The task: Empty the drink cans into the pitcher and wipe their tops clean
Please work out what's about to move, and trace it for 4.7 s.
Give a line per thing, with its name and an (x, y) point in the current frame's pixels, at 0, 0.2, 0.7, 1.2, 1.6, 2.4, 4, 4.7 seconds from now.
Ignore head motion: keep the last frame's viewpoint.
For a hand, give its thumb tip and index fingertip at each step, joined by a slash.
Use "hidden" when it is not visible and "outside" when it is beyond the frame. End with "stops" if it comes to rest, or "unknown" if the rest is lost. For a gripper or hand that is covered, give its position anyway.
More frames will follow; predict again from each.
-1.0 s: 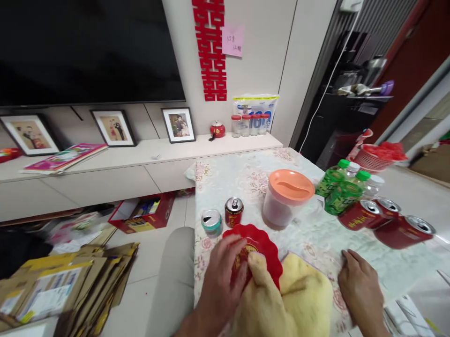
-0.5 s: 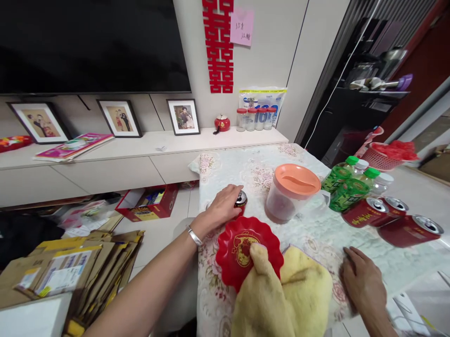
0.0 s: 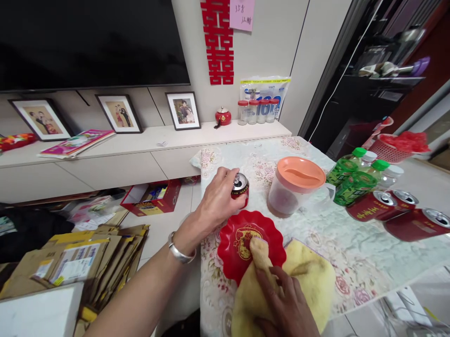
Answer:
open red drink can: (240, 189) (239, 198) (248, 221) stops
yellow cloth: (285, 288) (286, 282) (292, 275) (310, 266) (315, 276) stops
clear pitcher with orange lid: (295, 186) (295, 186) (295, 186) (295, 186) (295, 186) (298, 189) (292, 207) (286, 208)
red scalloped plate: (251, 247) (251, 247) (252, 231) stops
left hand: (240, 194)/(240, 171) (240, 204)/(240, 179) (249, 228)/(252, 201) (255, 224)/(253, 203) (255, 227)/(247, 201) (258, 228)/(248, 205) stops
right hand: (269, 310)/(256, 272) (272, 299)/(257, 265) (286, 276)/(273, 254) (311, 247)/(313, 234) (327, 212)/(332, 202) (329, 191)/(337, 210) (319, 198)/(333, 210) (312, 197)/(329, 207)

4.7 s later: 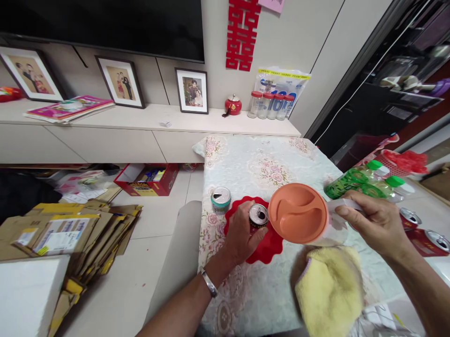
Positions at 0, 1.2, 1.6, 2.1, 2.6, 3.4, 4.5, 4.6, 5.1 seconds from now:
clear pitcher with orange lid: (307, 214) (303, 213) (302, 211) (300, 211) stops
right hand: (333, 206)/(347, 218) (325, 202)/(344, 213) (320, 202)/(345, 211) unknown

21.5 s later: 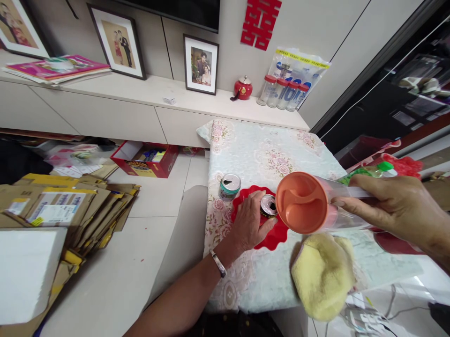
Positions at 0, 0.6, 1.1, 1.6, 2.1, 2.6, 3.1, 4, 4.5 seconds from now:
clear pitcher with orange lid: (319, 203) (320, 203) (320, 203) (320, 204) (320, 203) (319, 204) (320, 204) (333, 190) (327, 185)
right hand: (339, 203)/(360, 207) (338, 202)/(354, 203) (339, 203)/(355, 203) (339, 203)/(355, 203) (340, 203)/(355, 203) (340, 204)/(358, 205) (339, 204)/(357, 205) (375, 181)/(390, 199) (376, 183)/(366, 204)

